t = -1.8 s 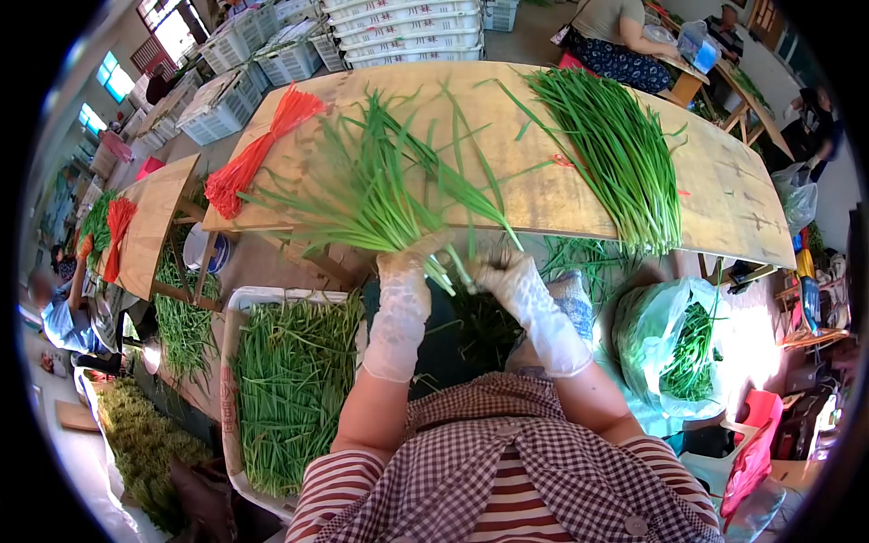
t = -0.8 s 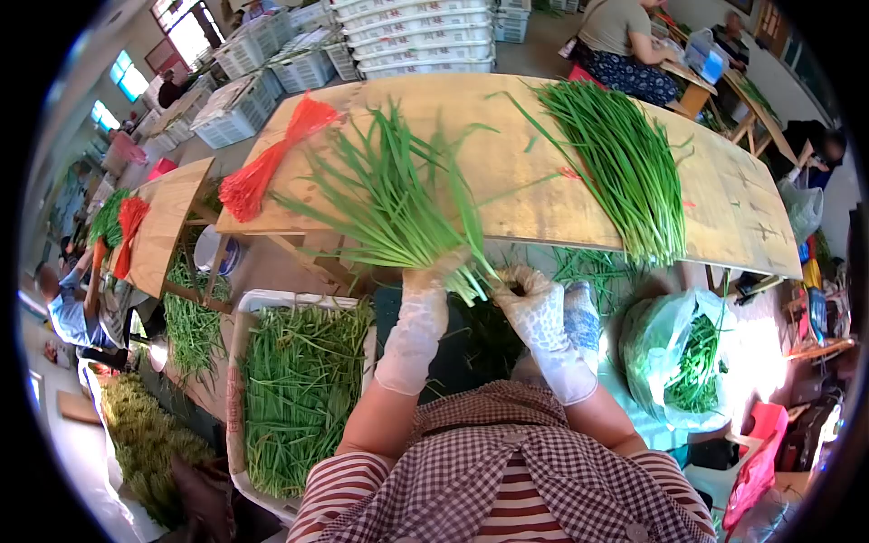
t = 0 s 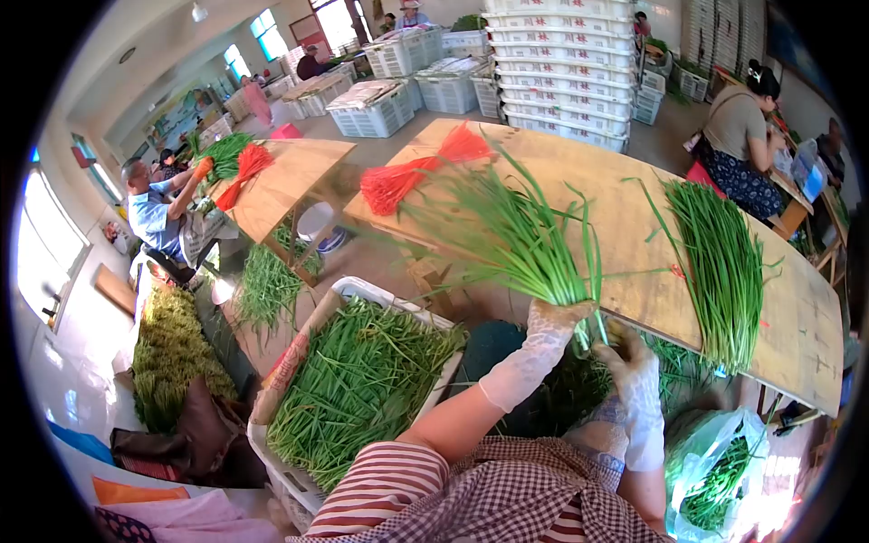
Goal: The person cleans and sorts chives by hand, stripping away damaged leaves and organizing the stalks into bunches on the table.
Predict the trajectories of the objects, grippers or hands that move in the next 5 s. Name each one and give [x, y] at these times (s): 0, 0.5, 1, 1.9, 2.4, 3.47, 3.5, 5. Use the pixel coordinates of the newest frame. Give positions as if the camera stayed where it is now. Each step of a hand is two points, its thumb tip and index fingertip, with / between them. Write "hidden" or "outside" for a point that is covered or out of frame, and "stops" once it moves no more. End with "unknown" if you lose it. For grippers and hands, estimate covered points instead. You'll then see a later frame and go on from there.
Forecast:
bunch of green chives: [535, 255] [551, 262] [574, 232] [591, 284] [589, 338] [745, 288] [748, 288] hidden
single chive stalk: [595, 278] [620, 274] [708, 249] hidden hidden hidden hidden hidden
left hand: [589, 305]/[575, 284] [576, 302]/[586, 300] [609, 261]/[621, 257] [614, 368]/[620, 360] [578, 267]/[575, 267] [757, 304]/[765, 290] [758, 302]/[768, 287] [674, 253]/[685, 209]
right hand: [606, 347]/[610, 337] [626, 318]/[622, 311] [700, 293]/[701, 273] [591, 346]/[610, 327] [627, 414]/[650, 364] [770, 299]/[772, 304] [771, 295]/[770, 301] [715, 312]/[753, 283]

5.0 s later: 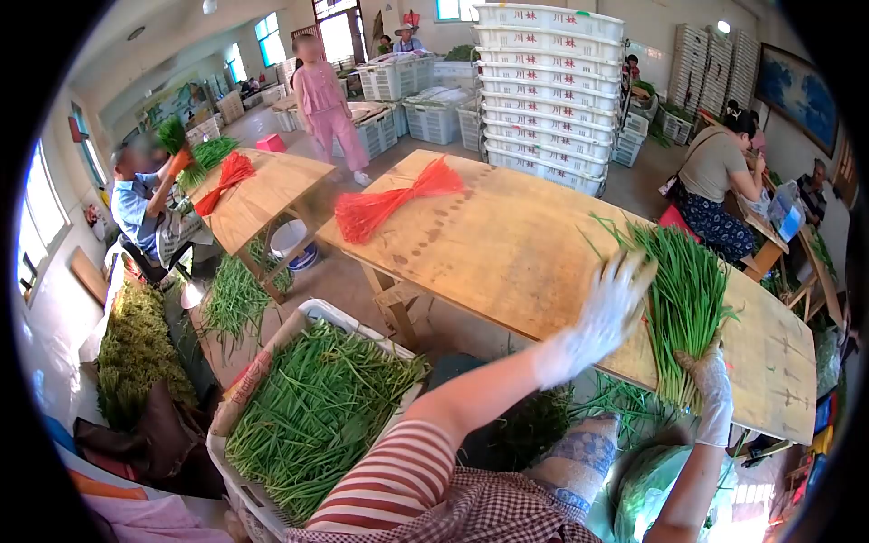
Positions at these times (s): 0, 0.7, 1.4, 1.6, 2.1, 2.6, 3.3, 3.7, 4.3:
single chive stalk: hidden hidden hidden hidden hidden hidden [366, 397] [434, 459] hidden
right hand: [679, 356]/[720, 328] [684, 352]/[727, 313] [555, 432]/[576, 401] [547, 436]/[569, 408] [547, 444]/[560, 418] [437, 415]/[440, 376] [372, 397]/[375, 376] [474, 430]/[461, 414] [717, 336]/[727, 334]

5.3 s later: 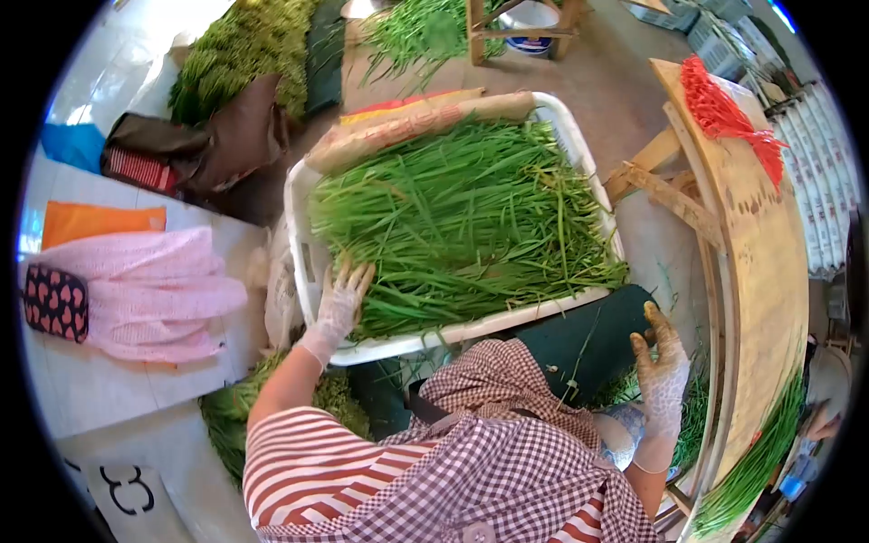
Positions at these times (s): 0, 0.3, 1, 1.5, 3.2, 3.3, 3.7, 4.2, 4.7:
bunch of green chives: hidden hidden hidden hidden [455, 254] [476, 243] [639, 110] [504, 223] [521, 254]
left hand: [355, 308]/[369, 266] [401, 251]/[401, 218] [570, 290]/[583, 277] [465, 338]/[487, 316] [370, 297]/[360, 257] [378, 308]/[370, 275] [361, 325]/[355, 300] [471, 300]/[459, 294] [417, 319]/[415, 306]
right hand: [636, 339]/[653, 305] [632, 348]/[649, 324] [634, 377]/[650, 342] [465, 338]/[459, 290] [450, 269]/[443, 252] [460, 249]/[460, 232] [660, 162]/[719, 106] [479, 239]/[483, 163] [464, 318]/[455, 291]

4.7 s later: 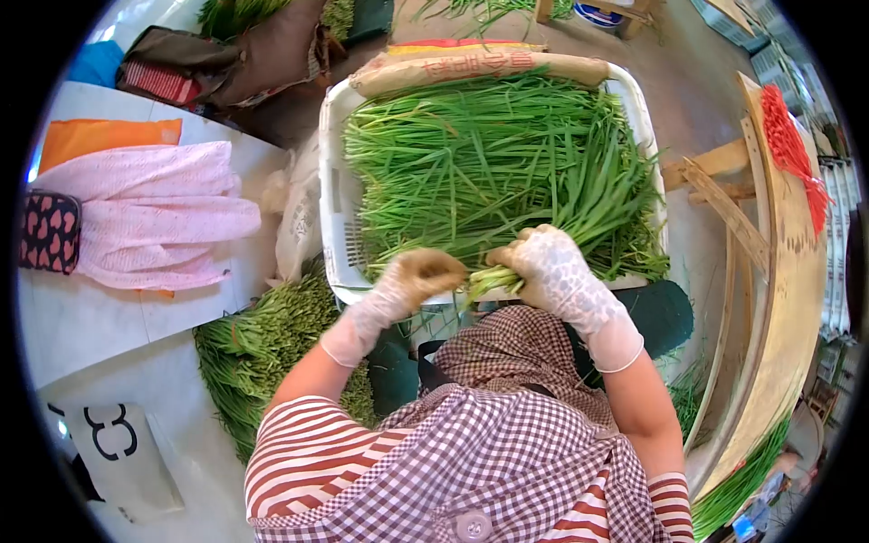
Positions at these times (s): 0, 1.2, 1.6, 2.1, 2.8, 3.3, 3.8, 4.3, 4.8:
bunch of green chives: [577, 231] [447, 237] [731, 226] hidden [782, 430] hidden hidden [778, 482] [711, 488]
left hand: [449, 277]/[449, 261] [432, 260]/[441, 234] [439, 269]/[440, 237] [585, 294]/[607, 258] [739, 402]/[715, 432] unknown
right hand: [504, 286]/[501, 255] [446, 258]/[442, 211] [799, 247]/[792, 196] unknown

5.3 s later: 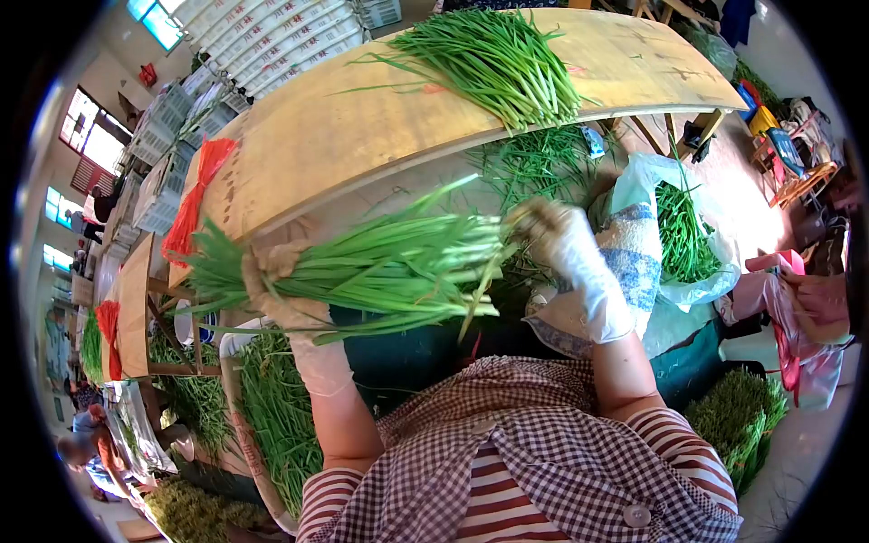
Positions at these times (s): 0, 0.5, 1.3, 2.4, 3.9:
bunch of green chives: [367, 269] [365, 264] [359, 244] [331, 240] [343, 233]
left hand: [242, 260]/[257, 271] [258, 244]/[271, 255] [245, 255]/[258, 267] [223, 265]/[238, 271] [227, 254]/[242, 260]
right hand: [527, 215]/[523, 211] [467, 234]/[455, 220] [485, 205]/[483, 191] [462, 223]/[462, 203] [437, 250]/[428, 240]

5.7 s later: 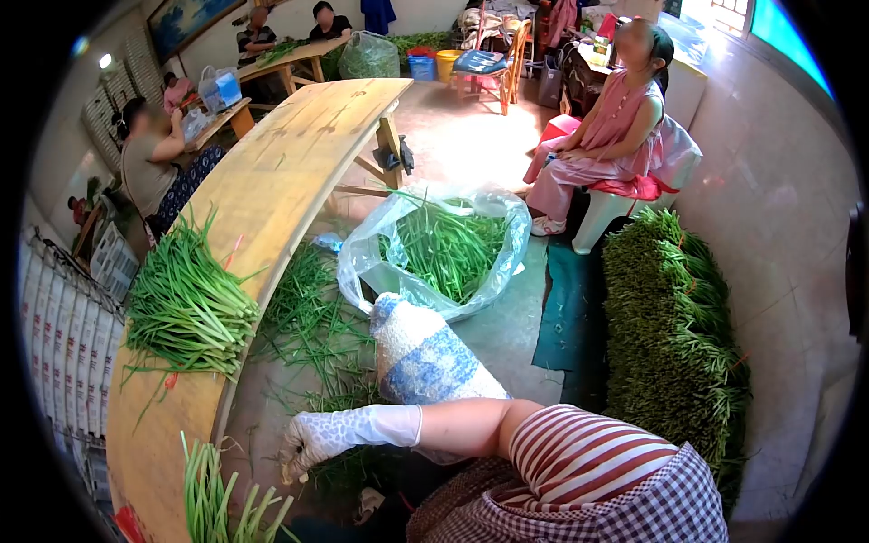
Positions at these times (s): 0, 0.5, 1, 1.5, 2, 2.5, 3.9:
bunch of green chives: hidden [238, 528] [230, 504] [233, 507] [216, 536] [224, 530] outside
long loose chive leaf: hidden hidden [328, 524] [336, 525] [314, 536] [337, 512] hidden

